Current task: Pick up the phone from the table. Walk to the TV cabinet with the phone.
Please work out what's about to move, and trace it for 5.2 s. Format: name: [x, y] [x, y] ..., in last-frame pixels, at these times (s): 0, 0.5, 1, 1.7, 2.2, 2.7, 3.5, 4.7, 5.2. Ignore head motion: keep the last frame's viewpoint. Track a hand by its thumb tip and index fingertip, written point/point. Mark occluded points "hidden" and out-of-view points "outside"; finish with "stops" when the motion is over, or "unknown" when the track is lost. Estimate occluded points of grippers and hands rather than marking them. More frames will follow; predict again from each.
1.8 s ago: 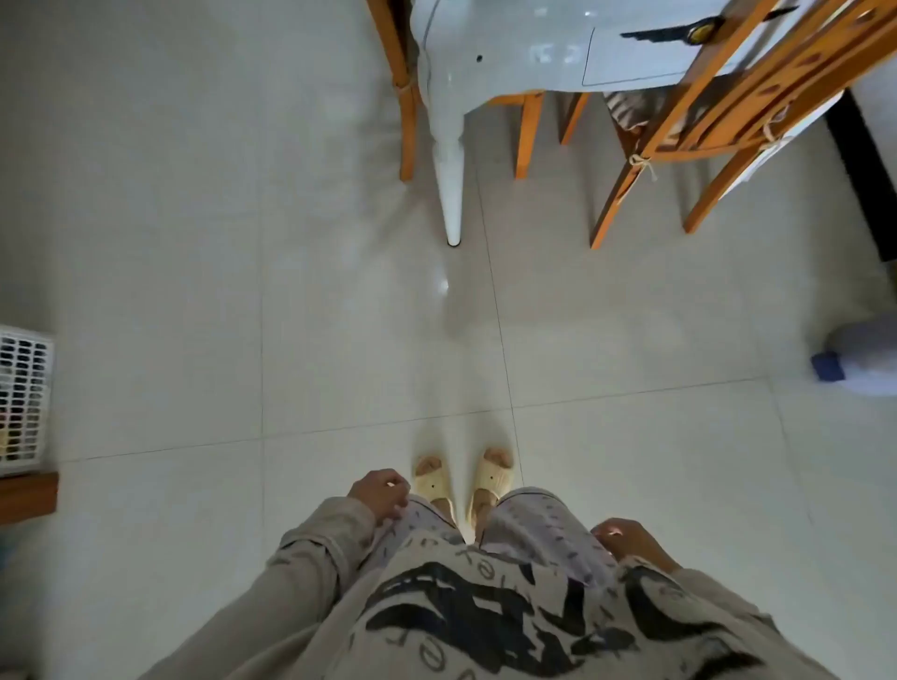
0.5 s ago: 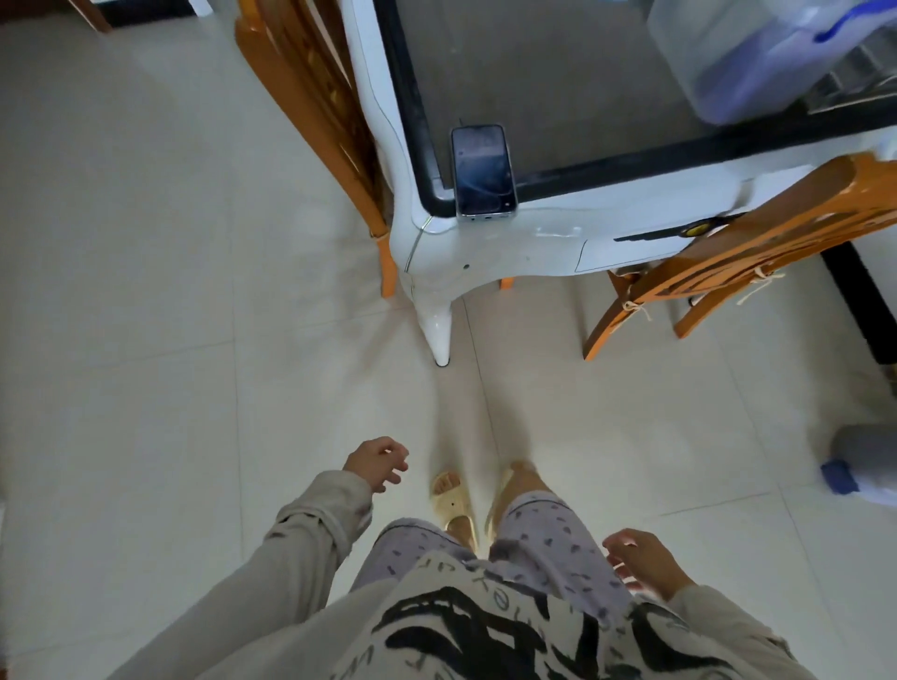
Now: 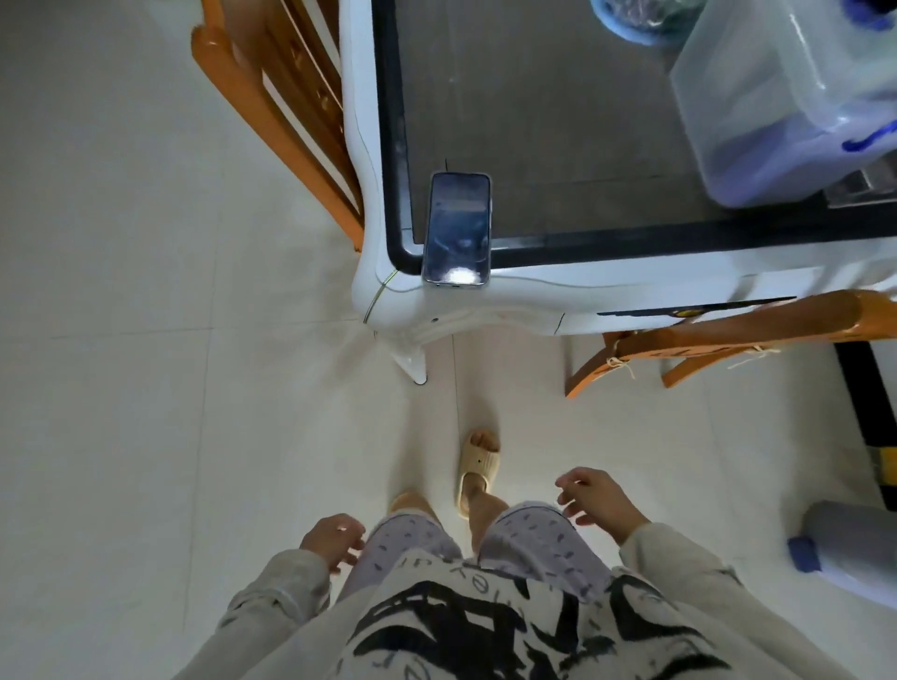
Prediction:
smartphone with clear case: [458, 230] [458, 230] [459, 229] [482, 322] [406, 418] [413, 412] outside outside outside
left hand: [358, 532]/[363, 539] [401, 423]/[408, 427] [440, 250]/[450, 278] [481, 359]/[480, 322] [387, 437]/[387, 417] [388, 411]/[400, 406] outside/[571, 670] outside outside
right hand: [564, 483]/[557, 490] [571, 456]/[562, 460] [586, 461]/[582, 469] [597, 457]/[593, 466] [623, 484]/[616, 485] [517, 656]/[507, 643] outside outside outside

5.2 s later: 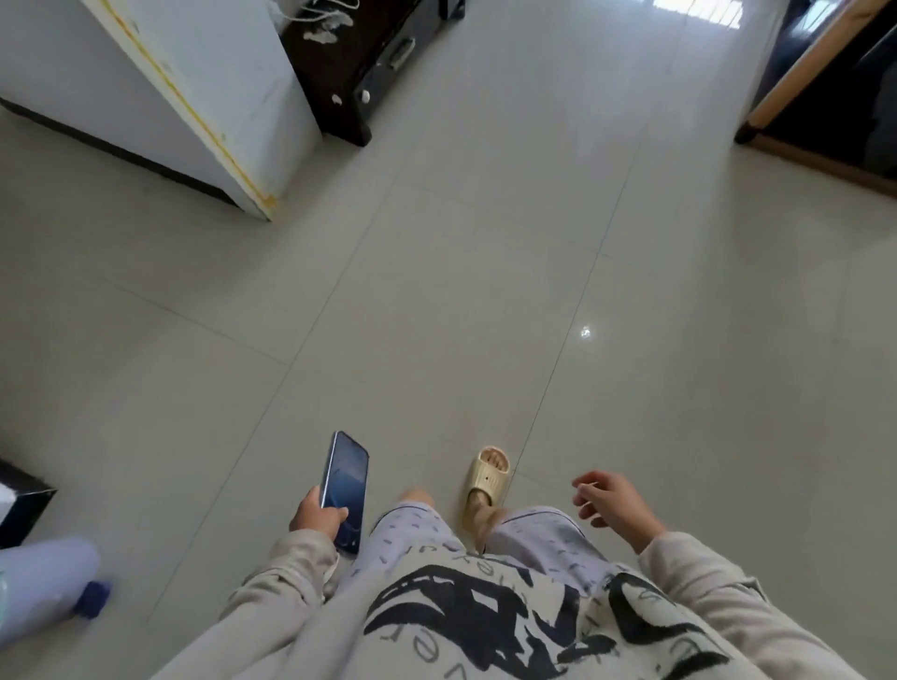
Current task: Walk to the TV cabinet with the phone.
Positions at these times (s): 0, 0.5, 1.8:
smartphone with clear case: [345, 492] [390, 342] [473, 37]
left hand: [342, 515]/[338, 510] [388, 358]/[380, 351] [477, 46]/[470, 39]
right hand: [584, 489]/[570, 489] [602, 315]/[590, 321] outside

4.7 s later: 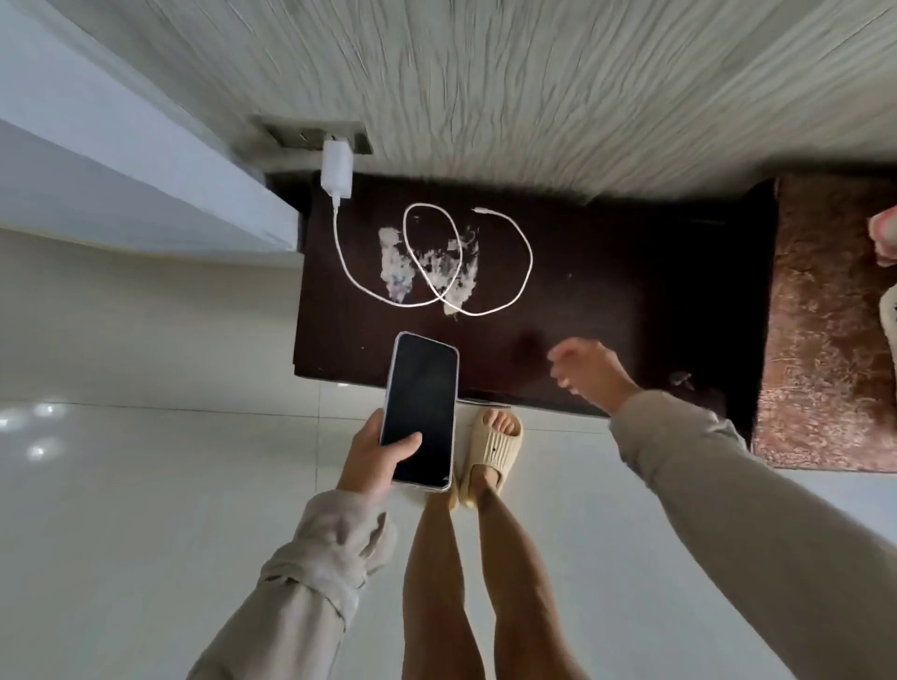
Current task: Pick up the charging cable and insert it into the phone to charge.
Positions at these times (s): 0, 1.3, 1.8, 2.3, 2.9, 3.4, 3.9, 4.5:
smartphone with clear case: [421, 411] [434, 315] [466, 326] [457, 313] [462, 291] [483, 283] [501, 299] [469, 290]
white charging cable: [437, 273] [492, 372] [513, 278] [517, 280] [379, 319] [369, 309] [359, 305] [528, 391]
left hand: [418, 442]/[420, 418] [444, 331]/[448, 325] [474, 326]/[489, 331] [479, 328]/[479, 321] [486, 319]/[479, 298] [496, 336]/[501, 300] [436, 299]/[484, 320] [412, 300]/[450, 310]
right hand: [558, 364]/[542, 364] [542, 336]/[536, 327] [527, 376]/[515, 407] [532, 382]/[544, 428] [530, 370]/[523, 400] [495, 417]/[501, 453] [464, 456]/[459, 464] [542, 429]/[535, 431]

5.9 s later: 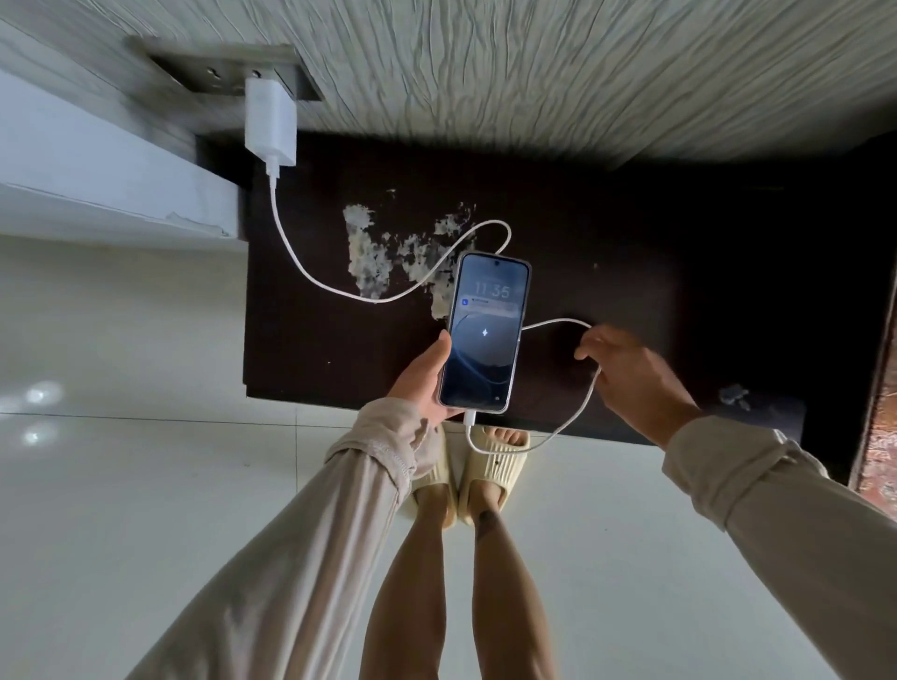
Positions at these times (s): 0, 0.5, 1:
left hand: [450, 334]/[478, 350] [444, 327]/[457, 340] [439, 341]/[442, 352]
right hand: [610, 369]/[576, 350] [614, 377]/[579, 364] [614, 402]/[573, 376]

